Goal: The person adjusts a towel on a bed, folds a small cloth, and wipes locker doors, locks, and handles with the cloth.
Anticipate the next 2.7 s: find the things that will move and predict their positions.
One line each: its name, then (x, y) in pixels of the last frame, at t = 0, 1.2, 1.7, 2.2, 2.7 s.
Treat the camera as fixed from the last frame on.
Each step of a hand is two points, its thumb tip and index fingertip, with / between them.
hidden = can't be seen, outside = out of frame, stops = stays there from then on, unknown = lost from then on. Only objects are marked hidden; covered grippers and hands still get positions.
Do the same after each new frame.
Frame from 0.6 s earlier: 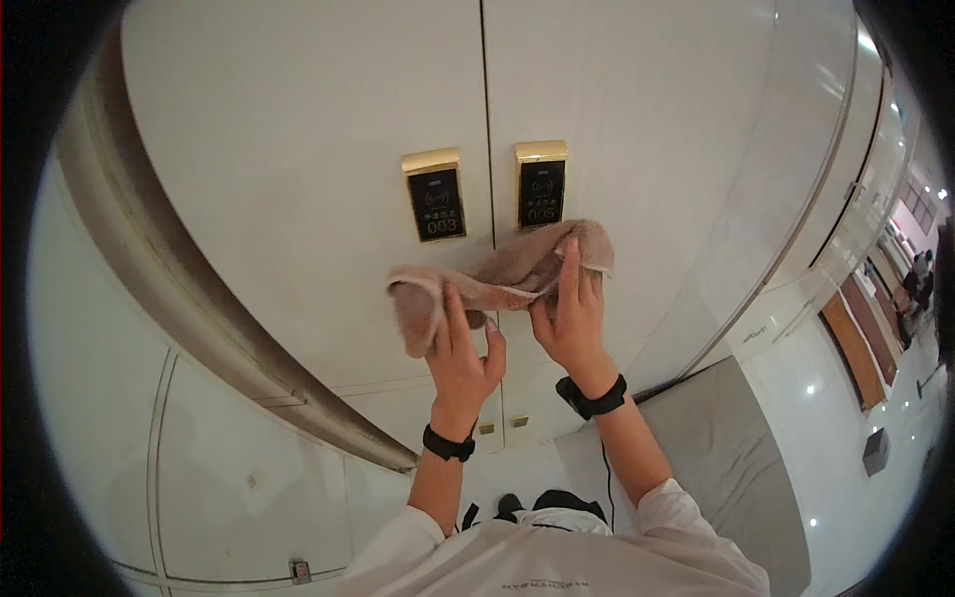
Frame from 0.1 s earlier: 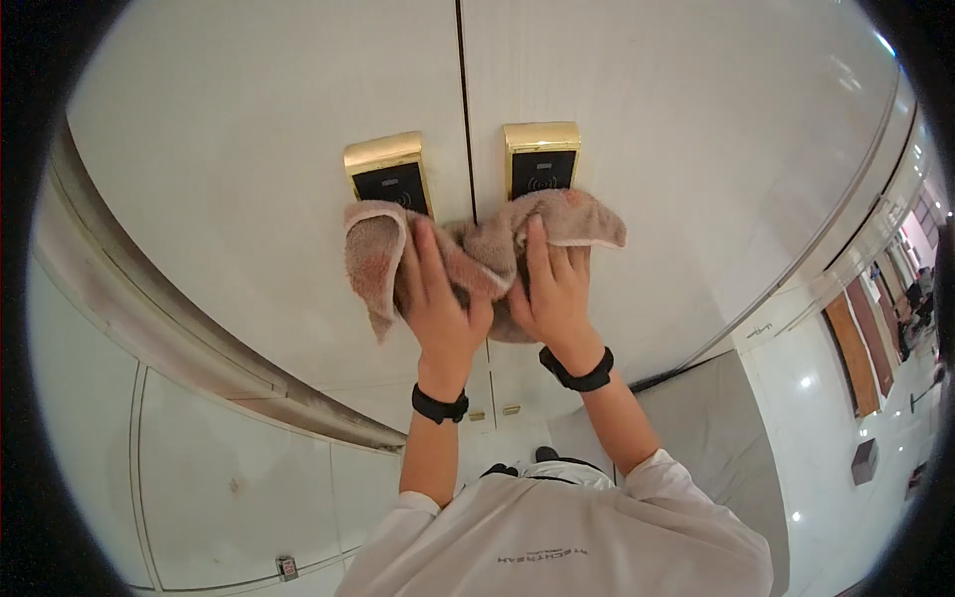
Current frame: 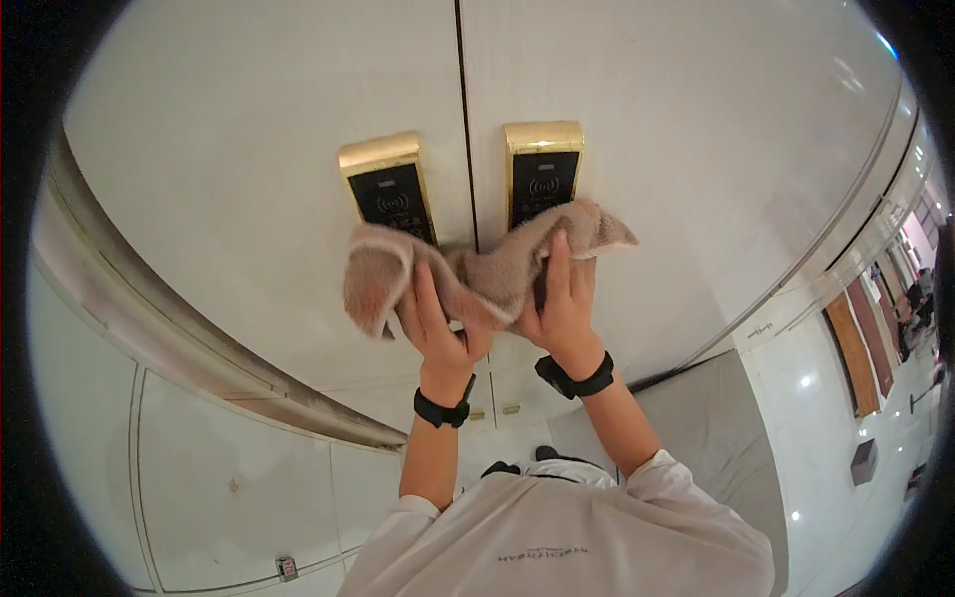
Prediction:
pinkish-brown cloth: (483, 275) (576, 358) (617, 443) (718, 510) (762, 527)
white locker door with gold lock: (634, 172) (689, 152) (820, 240) (870, 382) (883, 440)
left hand: (476, 305)/(412, 265) (606, 436)/(569, 345) (637, 513)/(559, 410) (699, 539)/(665, 497) (745, 568)/(730, 524)
right hand: (522, 278)/(544, 223) (581, 371)/(651, 289) (658, 414)/(708, 342) (724, 534)/(776, 415) (745, 552)/(797, 500)

